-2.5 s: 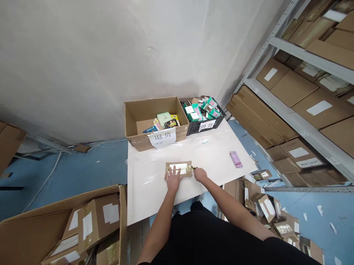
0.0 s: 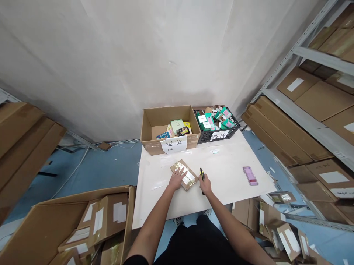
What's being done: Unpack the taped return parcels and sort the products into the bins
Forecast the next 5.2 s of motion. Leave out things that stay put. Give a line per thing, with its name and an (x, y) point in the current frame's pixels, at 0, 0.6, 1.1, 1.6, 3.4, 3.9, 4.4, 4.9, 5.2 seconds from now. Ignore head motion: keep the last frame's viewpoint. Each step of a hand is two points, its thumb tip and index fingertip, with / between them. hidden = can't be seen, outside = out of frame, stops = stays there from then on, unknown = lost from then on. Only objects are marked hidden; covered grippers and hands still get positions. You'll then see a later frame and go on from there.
small cardboard parcel with white paper padding: (184, 174) (188, 177) (188, 177) (188, 177) (200, 179) stops
black and yellow utility knife: (202, 179) (205, 175) (203, 178) (212, 188) (218, 173) stops
left hand: (181, 184)/(187, 172) (192, 185)/(191, 175) (192, 184)/(192, 175) (192, 185)/(191, 176) (189, 181)/(182, 175) (200, 190)/(203, 192) (202, 188)/(202, 185) (204, 198)/(204, 195) (203, 198)/(204, 195)
right hand: (200, 176)/(200, 177) (205, 176)/(205, 177) (205, 183)/(205, 180) (209, 182)/(209, 184) (210, 174)/(209, 165) (205, 176)/(199, 166) (200, 170)/(198, 162) (206, 169)/(205, 162) (200, 175)/(196, 171)

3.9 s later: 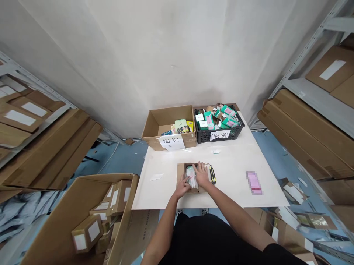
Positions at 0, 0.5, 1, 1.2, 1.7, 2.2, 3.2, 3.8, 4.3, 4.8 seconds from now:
small cardboard parcel with white paper padding: (191, 177) (191, 177) (191, 177) (191, 177) (190, 177) (191, 177) (190, 179) (180, 178) (169, 180) (167, 180)
green and white product box: hidden hidden hidden hidden (192, 175) (191, 174) (188, 176) (188, 169) (196, 177) (196, 178)
left hand: (189, 187)/(192, 189) (189, 184)/(192, 183) (193, 196)/(194, 192) (192, 195)/(194, 193) (192, 194)/(193, 192) (192, 194)/(193, 193) (191, 195)/(193, 194) (180, 192)/(181, 192) (166, 193)/(168, 190) (195, 182)/(195, 170)
right hand: (197, 174)/(193, 164) (194, 168)/(194, 160) (199, 167)/(199, 160) (193, 172)/(190, 168) (191, 171)/(192, 166) (189, 175)/(191, 174) (190, 176)/(188, 170) (192, 166)/(189, 157) (193, 175)/(192, 168) (197, 177)/(195, 170)

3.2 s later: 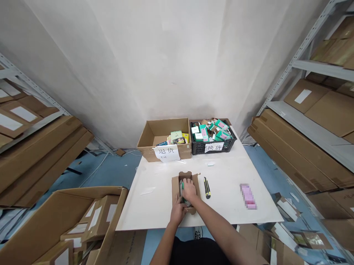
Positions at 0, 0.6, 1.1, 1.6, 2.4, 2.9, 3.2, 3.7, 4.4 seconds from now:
small cardboard parcel with white paper padding: (186, 191) (176, 190) (164, 192) stops
green and white product box: (184, 190) (184, 180) (191, 191) (192, 191) (192, 192) (192, 191) (193, 190) (193, 193) (193, 193)
cream bottle with silver lid: hidden hidden hidden hidden (190, 189) (192, 181) (195, 166) (195, 171) (192, 165)
left hand: (187, 211)/(188, 210) (174, 208)/(176, 208) (159, 208)/(162, 205) (191, 196)/(191, 183) (193, 196)/(188, 182) (192, 194)/(190, 182) (194, 194)/(191, 181) (195, 186)/(182, 165) (195, 164)/(176, 145)
right hand: (186, 190)/(183, 183) (188, 177)/(186, 168) (189, 188)/(188, 180) (193, 191)/(190, 182) (195, 189)/(192, 185) (190, 182)/(192, 176) (194, 166)/(194, 153) (193, 167)/(197, 150) (188, 182)/(200, 156)

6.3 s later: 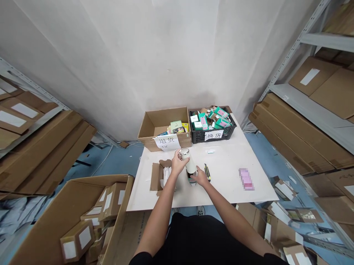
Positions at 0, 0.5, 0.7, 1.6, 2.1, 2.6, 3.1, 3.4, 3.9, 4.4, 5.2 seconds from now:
green and white product box: (192, 177) (190, 178) (190, 177) (187, 176) (187, 175) (187, 175) (186, 176) (186, 176) (187, 176) (188, 176) (186, 170)
cream bottle with silver lid: (188, 161) (188, 170) (190, 174) (189, 174) (190, 173) (189, 173) (188, 174) (188, 175) hidden hidden hidden
left hand: (189, 158)/(182, 149) (190, 173)/(187, 163) (191, 177)/(189, 169) (183, 171)/(183, 167) (185, 170)/(187, 169) (184, 170)/(187, 167) (185, 170)/(188, 170) (185, 171)/(187, 171) (185, 170)/(186, 169) (185, 170)/(187, 168) (184, 174)/(188, 167)
right hand: (192, 176)/(195, 167) (194, 169)/(194, 178) (195, 169)/(194, 178) (192, 173)/(191, 171) (194, 173)/(192, 172) (193, 173)/(190, 175) (192, 173)/(190, 175) (193, 173)/(190, 175) (189, 177)/(192, 172) (188, 182)/(194, 173) (186, 174)/(189, 169)

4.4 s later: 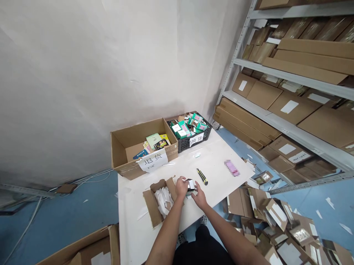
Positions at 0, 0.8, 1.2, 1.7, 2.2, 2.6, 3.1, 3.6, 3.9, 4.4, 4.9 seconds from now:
small cardboard parcel with white paper padding: (161, 200) (161, 200) (161, 200) (161, 200) (161, 200) (161, 200) (161, 200) (161, 200) (161, 200) (168, 199) (200, 175)
green and white product box: (191, 187) (187, 182) (191, 160) (199, 129) (183, 124) (182, 127) (186, 124) (191, 122) stops
left hand: (185, 182)/(185, 179) (186, 187)/(187, 177) (190, 162)/(186, 153) (202, 130)/(195, 124) unknown
right hand: (192, 193)/(194, 181) (189, 185)/(189, 179) (194, 162)/(195, 156) (203, 129)/(203, 125) (191, 125)/(189, 120) (190, 128)/(188, 126) (194, 131)/(191, 124) (193, 141)/(191, 132) (171, 173)/(166, 165) (177, 217)/(174, 214) (209, 194)/(209, 193)

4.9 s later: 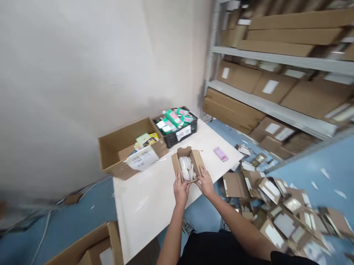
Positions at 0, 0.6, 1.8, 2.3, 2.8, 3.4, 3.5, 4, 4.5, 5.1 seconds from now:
small cardboard parcel with white paper padding: (188, 166) (287, 171) hidden hidden hidden hidden hidden hidden hidden hidden
left hand: (189, 184)/(190, 183) (286, 183)/(286, 183) (264, 170)/(267, 161) (177, 210)/(172, 197) outside outside outside outside outside outside
right hand: (197, 182)/(197, 181) (303, 194)/(297, 189) (277, 167)/(272, 160) (189, 192)/(181, 187) outside outside outside outside outside outside

